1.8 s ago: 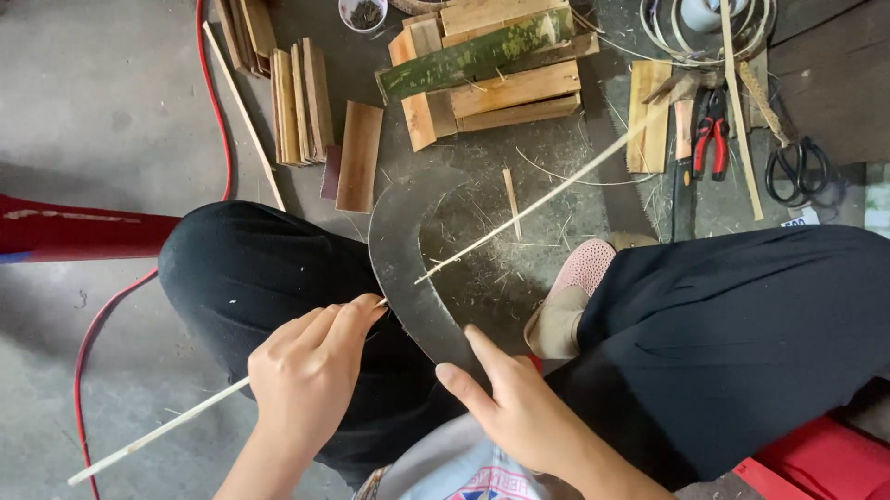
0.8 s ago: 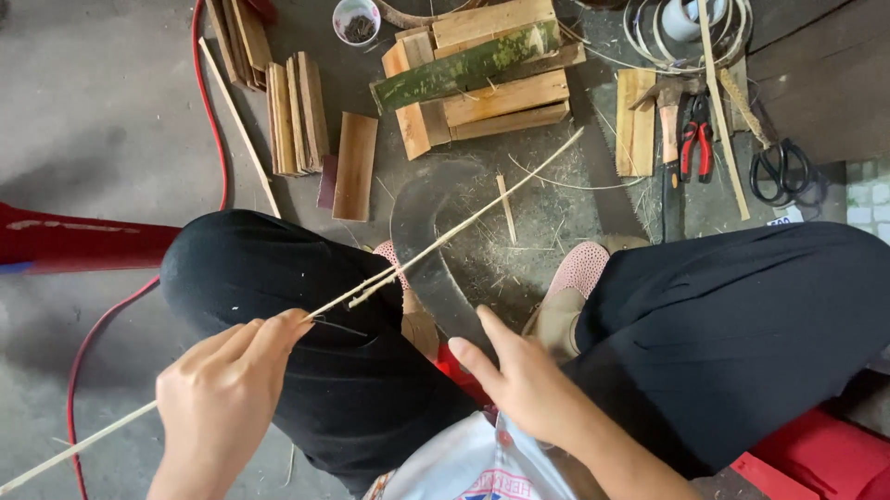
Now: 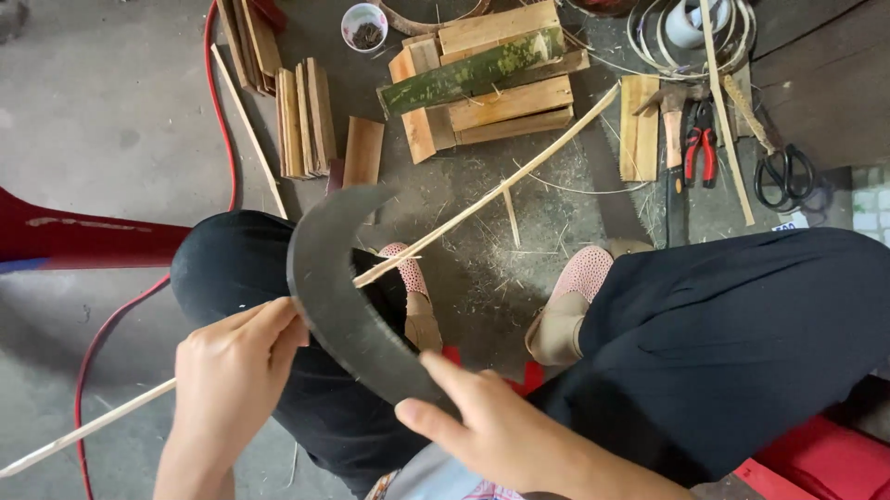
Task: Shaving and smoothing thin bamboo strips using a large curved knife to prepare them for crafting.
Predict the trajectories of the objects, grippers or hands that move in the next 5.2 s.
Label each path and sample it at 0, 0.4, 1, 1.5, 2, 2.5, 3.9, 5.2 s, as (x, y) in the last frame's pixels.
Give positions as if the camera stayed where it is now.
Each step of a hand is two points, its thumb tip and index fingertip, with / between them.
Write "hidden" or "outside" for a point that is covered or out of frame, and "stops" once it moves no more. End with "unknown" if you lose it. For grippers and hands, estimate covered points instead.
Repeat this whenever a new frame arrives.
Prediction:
large curved knife: (369, 347) (396, 318) (561, 258) (854, 202) hidden hidden (722, 258) (595, 248)
long bamboo strip: (327, 296) (341, 296) (314, 325) (315, 299) (366, 269) (350, 158) (453, 105) (374, 123)
thin bamboo sliver: hidden hidden hidden hidden hidden hidden (655, 282) (723, 191)
tapered bamboo shaving: hidden hidden (460, 257) (722, 289) hidden hidden hidden hidden
left hand: (293, 335)/(302, 312) (315, 320)/(315, 307) (271, 364)/(280, 341) (273, 339)/(279, 323) (331, 306)/(351, 308) (336, 208)/(372, 182) (548, 238)/(547, 230) (485, 192)/(498, 189)
right hand: (413, 409)/(405, 385) (434, 375)/(429, 370) (565, 299)/(574, 269) (833, 255)/(793, 257) unknown

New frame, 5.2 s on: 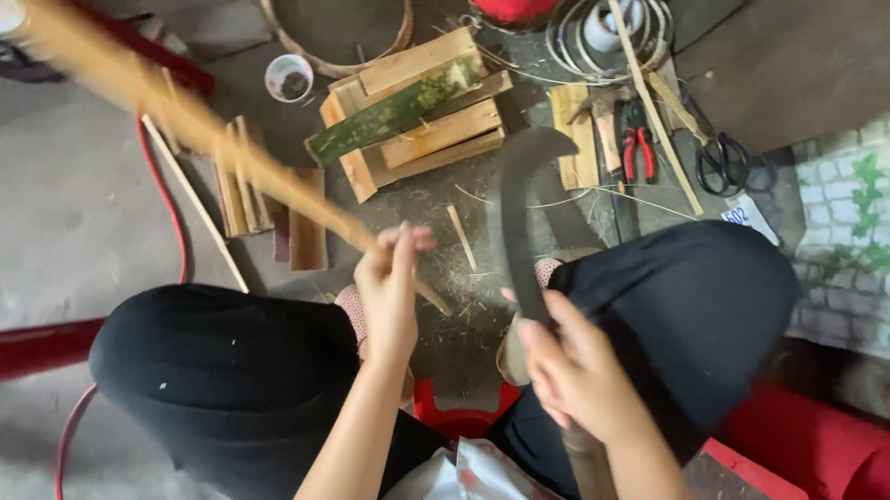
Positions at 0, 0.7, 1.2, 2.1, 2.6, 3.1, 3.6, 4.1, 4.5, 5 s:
large curved knife: (523, 278) (392, 326) (308, 348) (337, 351) (330, 351) (328, 353) (336, 352) (343, 347) (350, 344) (351, 346)
long bamboo strip: (285, 187) (241, 294) (261, 365) (233, 346) (238, 351) (239, 352) (238, 351) (247, 344) (244, 337) (242, 335)
short flat bamboo stick: (462, 237) (462, 237) (462, 237) (460, 219) (504, 184) (588, 164) (626, 155) (741, 304) (714, 309) (714, 309)
thin curved bamboo sliver: (535, 206) (535, 206) (535, 206) (429, 231) hidden hidden hidden hidden hidden hidden
left hand: (410, 236)/(425, 230) (360, 302)/(354, 295) (297, 359)/(301, 351) (316, 350)/(315, 349) (314, 350)/(314, 345) (313, 352)/(314, 347) (319, 351)/(320, 345) (327, 346)/(325, 343) (331, 338)/(328, 341) (331, 337)/(326, 335)
right hand: (531, 332)/(516, 293) (759, 234)/(793, 204) (643, 206)/(643, 191) (463, 246)/(472, 237) (518, 209)/(517, 216) (569, 199)/(591, 197) (619, 199)/(620, 204) (733, 344)/(760, 329) (651, 302)/(663, 287) (728, 321)/(736, 322)

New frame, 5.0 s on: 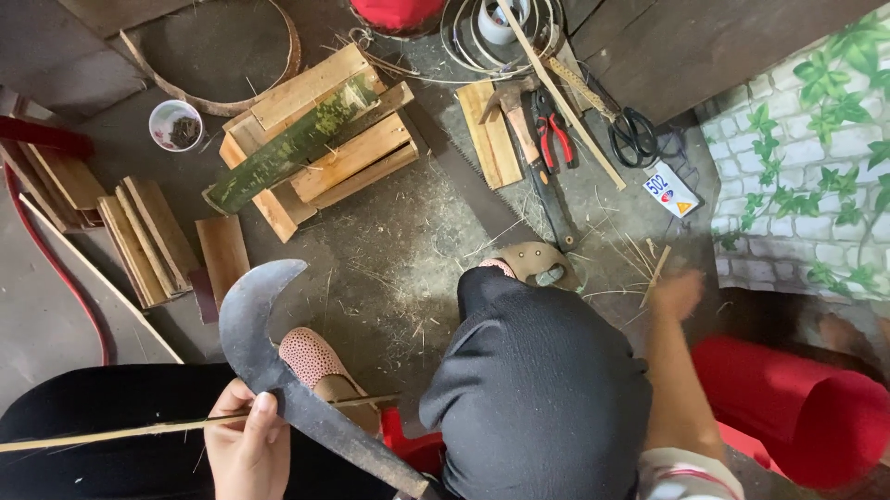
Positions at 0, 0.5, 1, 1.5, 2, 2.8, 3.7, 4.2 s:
large curved knife: (295, 403) (285, 396) (286, 396) (281, 396) (277, 394) (278, 397) (284, 393) (284, 391)
long bamboo strip: (160, 428) (172, 416) (182, 405) (170, 408) (170, 406) (170, 411) (176, 406) (170, 404)
white 502 glue packet: (670, 190) (670, 190) (679, 190) (688, 184) (686, 185) (725, 166) (725, 149) (784, 119)
right hand: (671, 276)/(678, 275) (669, 235)/(674, 207) (655, 239)/(669, 209) (671, 234)/(686, 209) (678, 233)/(689, 213) (678, 220)/(701, 192) (728, 156)/(721, 157) (795, 124)/(778, 117)

